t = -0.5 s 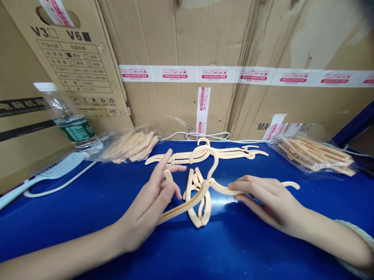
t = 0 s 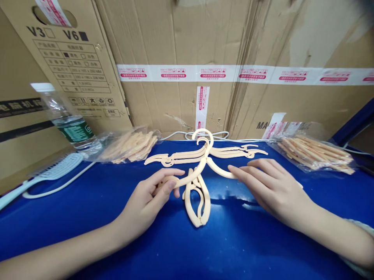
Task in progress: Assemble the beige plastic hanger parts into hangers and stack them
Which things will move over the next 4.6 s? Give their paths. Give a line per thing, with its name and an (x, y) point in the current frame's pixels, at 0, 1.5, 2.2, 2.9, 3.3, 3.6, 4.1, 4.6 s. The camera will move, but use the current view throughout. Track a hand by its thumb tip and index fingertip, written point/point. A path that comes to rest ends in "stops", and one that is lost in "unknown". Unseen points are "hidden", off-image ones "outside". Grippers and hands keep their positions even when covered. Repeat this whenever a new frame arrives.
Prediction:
beige folding plastic hanger: (206, 159) (207, 162) (215, 203) (205, 203) (206, 195) (209, 195) stops
left hand: (176, 179)/(183, 175) (179, 175)/(175, 180) (187, 185)/(185, 186) (193, 194)/(190, 189) (190, 201)/(188, 196) (194, 217)/(204, 195) (195, 214)/(204, 192) (194, 213)/(203, 192)
right hand: (247, 180)/(231, 171) (252, 160)/(245, 153) (242, 173)/(246, 176) (236, 233)/(211, 198) (233, 226)/(210, 189) (235, 233)/(211, 192) (239, 241)/(215, 191) (241, 247)/(214, 193)

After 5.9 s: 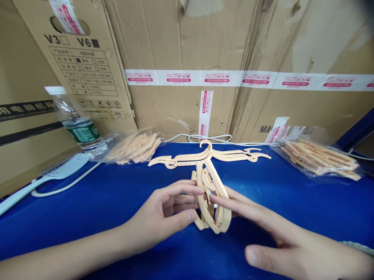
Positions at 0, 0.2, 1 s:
beige folding plastic hanger: (214, 199) (217, 200) (216, 210)
left hand: (200, 215)/(209, 194) (201, 226)/(212, 195) (202, 247)/(211, 184)
right hand: (247, 255)/(217, 200) (246, 258)/(216, 198) (240, 245)/(217, 190)

